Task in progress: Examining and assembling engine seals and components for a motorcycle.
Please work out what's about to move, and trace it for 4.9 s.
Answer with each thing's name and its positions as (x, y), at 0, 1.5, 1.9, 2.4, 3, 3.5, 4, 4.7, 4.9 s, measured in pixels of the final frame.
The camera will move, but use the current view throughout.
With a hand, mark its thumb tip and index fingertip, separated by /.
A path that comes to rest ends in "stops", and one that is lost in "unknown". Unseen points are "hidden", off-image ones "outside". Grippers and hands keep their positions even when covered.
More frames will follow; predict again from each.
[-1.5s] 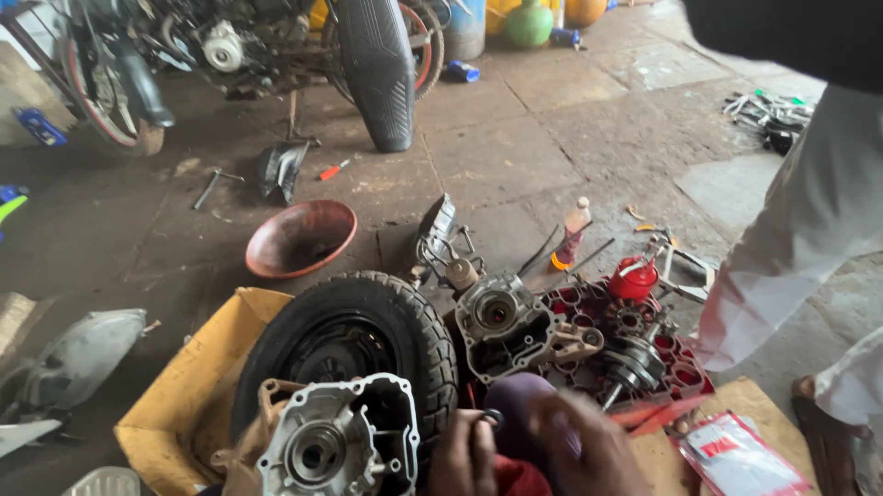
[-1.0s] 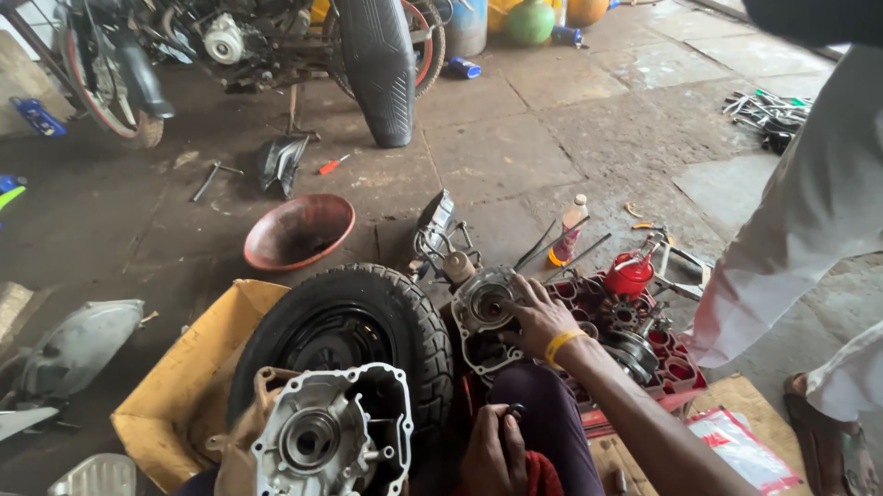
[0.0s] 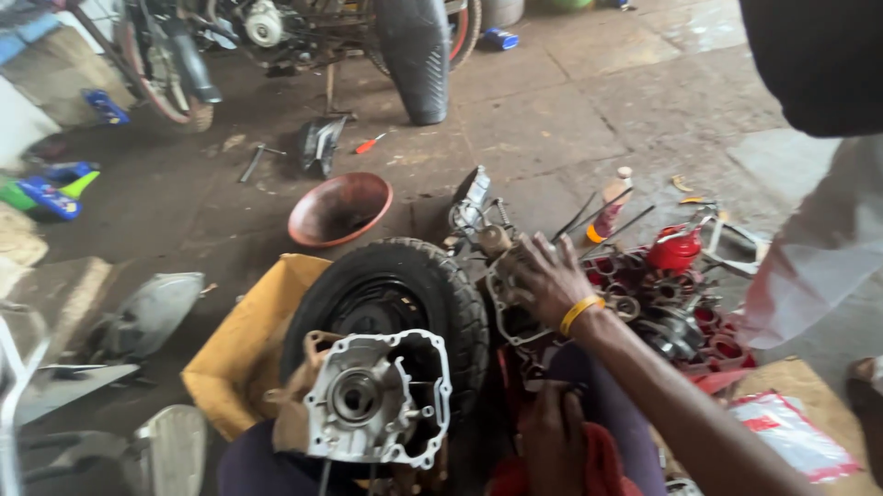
black rubber oil seal: hidden (577, 393) (558, 381) (540, 390) hidden hidden hidden hidden hidden
red knitted cloth: (593, 466) (593, 466) (593, 466) outside (570, 445) (572, 448) (571, 442) (577, 434) (567, 421)
left hand: (567, 388)/(568, 381) (567, 398)/(571, 393) (553, 391)/(559, 386) (534, 401)/(541, 390) (589, 470)/(578, 443) outside/(594, 453) (570, 456)/(550, 433) (585, 446)/(569, 427) (577, 452)/(571, 432)
right hand: (516, 289)/(507, 249) (582, 272)/(588, 243) (592, 323)/(590, 301) (661, 443)/(640, 446) (599, 448)/(590, 434) (621, 425)/(606, 407) (583, 446)/(579, 420) (630, 418)/(589, 406) (597, 436)/(562, 406)

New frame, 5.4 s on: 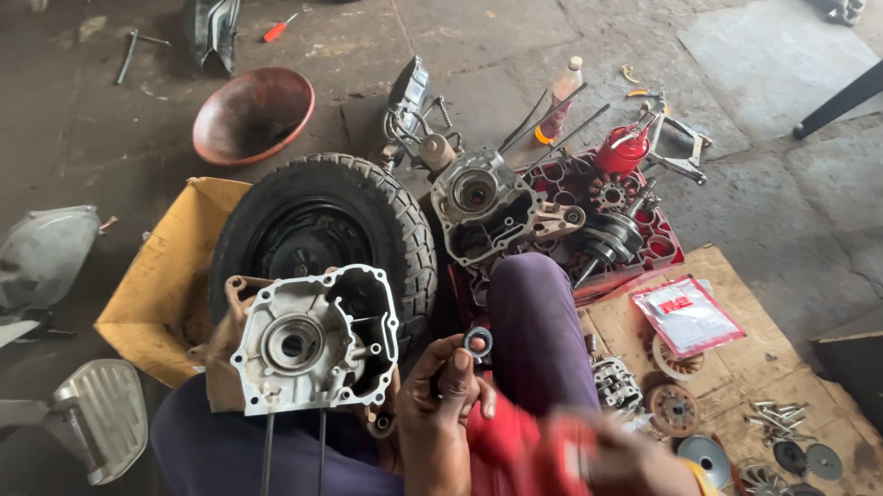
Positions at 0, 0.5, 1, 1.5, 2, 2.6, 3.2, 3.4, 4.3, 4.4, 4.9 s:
black rubber oil seal: (477, 342) (488, 354) hidden hidden hidden hidden hidden hidden hidden (475, 405) (468, 438)
black rubber oil seal: hidden hidden hidden hidden hidden hidden (495, 376) (502, 375) (557, 387) (558, 379) (553, 412)
red knitted cloth: (524, 448) (525, 414) (490, 371) (492, 383) (491, 373) (508, 378) (550, 427) (530, 472) (532, 424) stops
left hand: (463, 357)/(474, 343) (470, 361)/(484, 351) (486, 374)/(488, 362) (498, 384)/(504, 378) (494, 381)/(503, 378) (535, 415)/(519, 373) (488, 375)/(487, 382) (489, 374)/(489, 381) (490, 386)/(507, 374) (466, 380)/(490, 355) (548, 431)/(535, 369)
right hand: (561, 414)/(528, 403) (538, 385)/(532, 336) (564, 362)/(538, 354) (536, 360)/(534, 345) (522, 385)/(525, 354) (542, 366)/(544, 345) (596, 387)/(586, 374) (570, 490)/outside (582, 375)/(558, 391) (586, 369)/(560, 383) (591, 411)/(559, 412)

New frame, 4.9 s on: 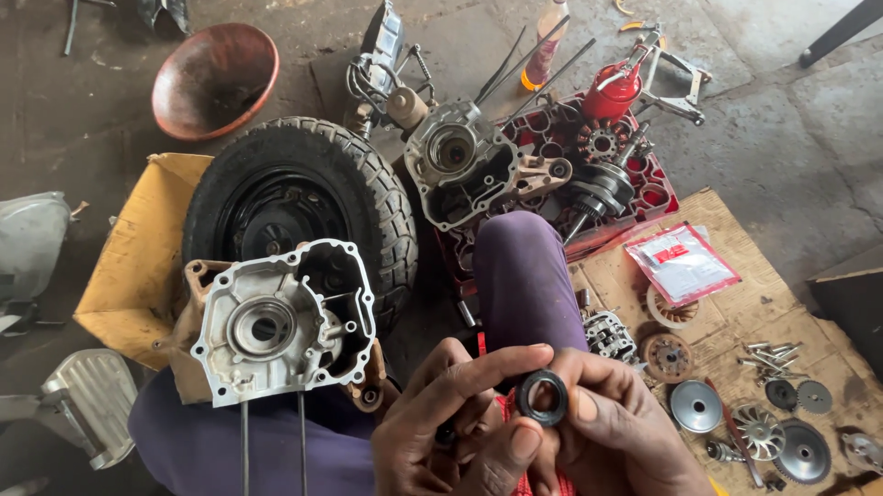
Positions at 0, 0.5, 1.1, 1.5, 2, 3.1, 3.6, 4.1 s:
black rubber oil seal: (444, 434) (446, 452) (448, 456) (449, 449) (446, 454) hidden hidden hidden
black rubber oil seal: (542, 397) (555, 435) (559, 443) (554, 436) (555, 443) (559, 469) (558, 466) (564, 474)
left hand: (534, 426)/(521, 352) (553, 478)/(531, 381) (570, 492)/(538, 389) (546, 479)/(532, 386) (555, 493)/(532, 396) (537, 480)/(512, 438) (555, 481)/(512, 447) (558, 460)/(515, 465)
right hand: (586, 393)/(551, 392) (596, 432)/(562, 429) (598, 442)/(569, 437) (595, 434)/(573, 440) (596, 447)/(576, 451) (610, 443)/(565, 462) (595, 423)/(565, 453) (598, 426)/(570, 469)

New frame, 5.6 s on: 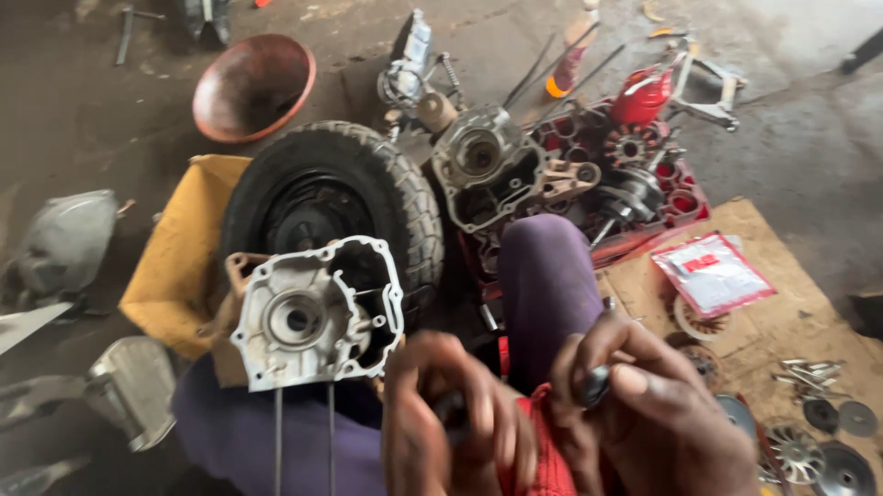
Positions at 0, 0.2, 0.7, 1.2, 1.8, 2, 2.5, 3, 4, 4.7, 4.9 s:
black rubber oil seal: (450, 411) (444, 414) (528, 448) (567, 487) outside outside (559, 478) (559, 481) (559, 489) (570, 464) (570, 452)
left hand: (406, 444)/(429, 415) (368, 390)/(425, 319) (488, 442)/(493, 326) outside/(546, 440) outside/(563, 462) (496, 492)/(560, 463) (529, 479)/(525, 478) (541, 449)/(516, 446) (515, 474)/(507, 460) (574, 463)/(564, 429) (560, 430)/(547, 416)
right hand: (635, 382)/(592, 390) (620, 402)/(576, 387) (528, 481)/(538, 404) (625, 492)/(606, 440) outside/(608, 495) outside (599, 483)/(565, 458) (566, 456)/(543, 437) outside (599, 437)/(560, 458) (589, 411)/(566, 445)

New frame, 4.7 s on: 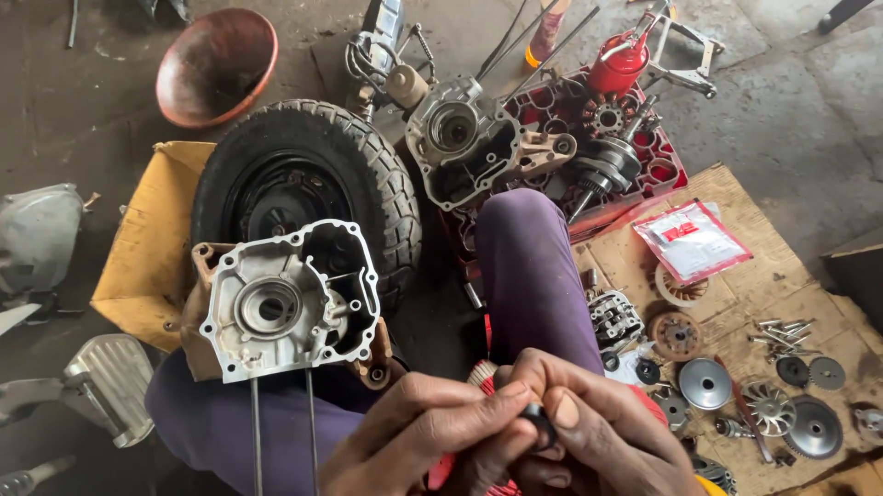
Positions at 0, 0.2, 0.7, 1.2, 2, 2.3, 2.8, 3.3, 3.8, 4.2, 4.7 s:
black rubber oil seal: (535, 424) (538, 413) (532, 378) (542, 424) (550, 426) (532, 430) (540, 435) (430, 316) (419, 258) hidden hidden
left hand: (538, 422)/(525, 388) (524, 391)/(511, 378) (529, 408)/(513, 346) (520, 448)/(530, 368) (537, 442)/(539, 374) (519, 420)/(531, 378) (515, 411)/(515, 387) (435, 333)/(433, 295) (429, 260)/(421, 246) (478, 317)/(465, 295) (476, 319)/(474, 309)
right hand: (565, 396)/(529, 420) (558, 373)/(536, 408) (581, 354)/(542, 349) (580, 420)/(530, 407) (597, 424)/(560, 405) (578, 428)/(556, 417) (584, 411)/(541, 423) (554, 245)/(510, 262) (494, 149)/(469, 127) (465, 169)/(432, 147) (444, 132)/(429, 119)

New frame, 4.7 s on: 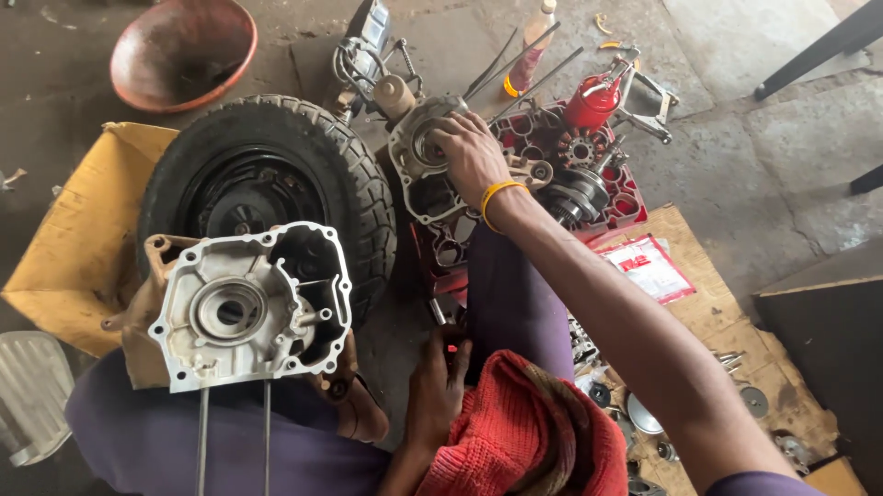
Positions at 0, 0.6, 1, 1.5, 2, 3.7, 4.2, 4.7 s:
left hand: (466, 343)/(460, 332) (473, 346)/(466, 335) (464, 374)/(453, 367) (469, 350)/(452, 329) (483, 353)/(479, 350) unknown
right hand: (445, 153)/(431, 140) (452, 188)/(403, 154) (251, 286)/(191, 238) (305, 254)/(249, 225) (458, 233)/(426, 200) (500, 184)/(475, 146) (500, 182)/(475, 143) (513, 181)/(481, 126)

